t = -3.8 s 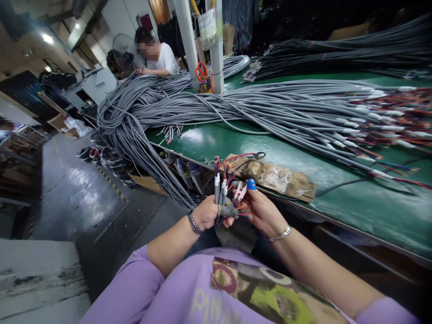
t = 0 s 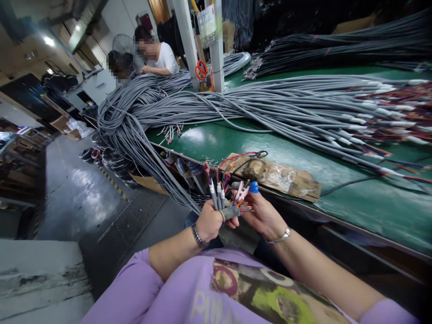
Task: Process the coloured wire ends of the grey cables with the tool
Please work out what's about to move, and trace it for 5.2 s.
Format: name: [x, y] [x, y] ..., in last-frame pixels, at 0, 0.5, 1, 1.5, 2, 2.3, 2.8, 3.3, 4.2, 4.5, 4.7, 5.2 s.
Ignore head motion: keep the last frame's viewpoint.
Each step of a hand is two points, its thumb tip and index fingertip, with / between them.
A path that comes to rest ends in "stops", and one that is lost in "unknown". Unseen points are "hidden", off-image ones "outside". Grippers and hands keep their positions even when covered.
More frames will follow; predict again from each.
bunch of grey cables with coloured wire ends: [217, 198] [217, 198] [216, 201] [214, 203] [218, 208] [221, 208] [212, 204] [214, 196] [210, 201] [211, 201] [213, 200] [215, 201]
left hand: [242, 208]/[235, 218] [243, 209]/[235, 217] [241, 210]/[235, 220] [238, 211]/[234, 222] [241, 216]/[235, 225] [243, 218]/[236, 228] [237, 213]/[232, 224] [241, 206]/[234, 215] [236, 209]/[232, 219] [235, 204]/[233, 215] [236, 204]/[234, 215] [238, 206]/[235, 216]

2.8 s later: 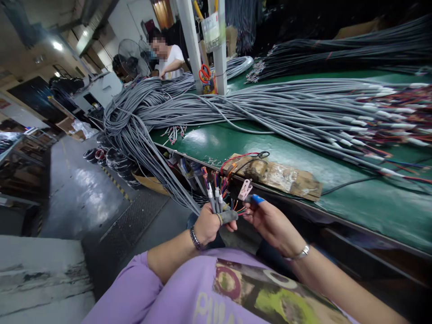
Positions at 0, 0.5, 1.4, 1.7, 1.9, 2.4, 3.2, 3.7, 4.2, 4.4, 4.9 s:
bunch of grey cables with coloured wire ends: [215, 202] [217, 194] [213, 199] [214, 199] [216, 198] [218, 199] [216, 200] [222, 207] [213, 199] [217, 199] [220, 199]
left hand: [240, 211]/[234, 222] [243, 204]/[236, 213] [239, 206]/[235, 217] [237, 202]/[235, 213] [239, 202]/[237, 213] [241, 204]/[237, 214] [240, 205]/[237, 215] [244, 216]/[238, 226] [237, 204]/[235, 217] [242, 204]/[240, 216] [243, 203]/[239, 216]
right hand: [250, 195]/[248, 201] [253, 185]/[244, 195] [250, 185]/[240, 189] [251, 184]/[242, 190] [250, 183]/[240, 188] [251, 184]/[242, 191] [256, 183]/[244, 192] [236, 212]/[239, 215] [256, 189]/[245, 197] [252, 184]/[242, 192] [252, 185]/[242, 190]

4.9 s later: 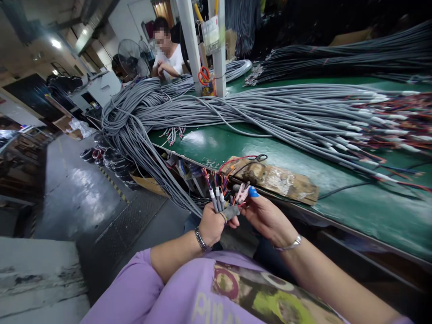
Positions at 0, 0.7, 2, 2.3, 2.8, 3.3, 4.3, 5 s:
bunch of grey cables with coloured wire ends: [217, 202] [227, 212] [212, 208] [215, 210] [218, 211] [211, 207] [211, 207] [218, 197]
left hand: [240, 206]/[236, 219] [246, 224]/[238, 232] [234, 212]/[232, 221] [236, 213]/[233, 226] [239, 218]/[235, 228] [233, 210]/[231, 222] [233, 212]/[230, 224] [242, 206]/[237, 215]
right hand: [249, 188]/[240, 193] [235, 215]/[236, 219] [238, 210]/[237, 213] [231, 210]/[235, 217] [231, 210]/[235, 216] [234, 210]/[238, 216] [241, 205]/[243, 212] [248, 187]/[242, 197]

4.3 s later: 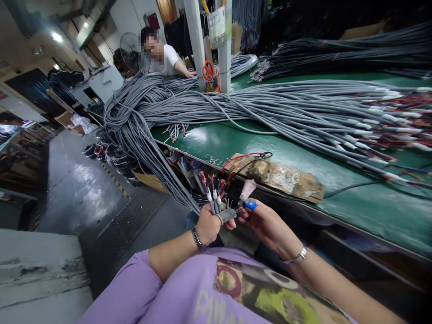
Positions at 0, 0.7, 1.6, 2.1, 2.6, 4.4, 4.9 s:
bunch of grey cables with coloured wire ends: [215, 203] [222, 194] [216, 200] [219, 195] [218, 195] stops
left hand: [237, 209]/[234, 221] [247, 203]/[241, 212] [243, 207]/[239, 218] [244, 198]/[241, 213] [243, 200]/[240, 214] [240, 201]/[239, 214] [240, 202]/[239, 214]
right hand: [245, 202]/[247, 209] [254, 184]/[246, 194] [253, 184]/[246, 190] [256, 180]/[236, 189] [257, 180]/[235, 189] [254, 183]/[242, 186] [254, 182]/[243, 187]

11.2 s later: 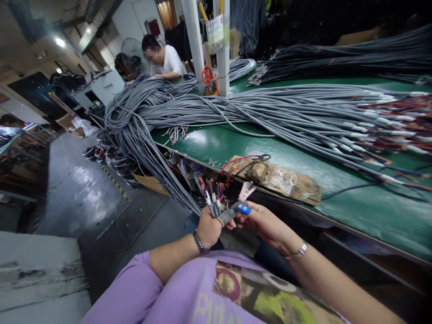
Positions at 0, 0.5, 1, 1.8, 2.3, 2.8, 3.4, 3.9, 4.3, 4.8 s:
bunch of grey cables with coloured wire ends: [214, 207] [214, 206] [215, 209] [217, 199] [221, 199] [218, 204] [217, 198] [219, 203] [214, 205] [215, 208]
left hand: [235, 209]/[233, 223] [235, 210]/[232, 222] [236, 212]/[235, 225] [242, 203]/[238, 214] [244, 202]/[242, 215] [241, 207]/[238, 220] [238, 198]/[238, 211] [240, 203]/[238, 214] [236, 207]/[236, 217] [234, 218]/[232, 223]
right hand: [240, 206]/[239, 212] [243, 214]/[239, 213] [238, 213]/[241, 217] [249, 189]/[244, 196] unknown

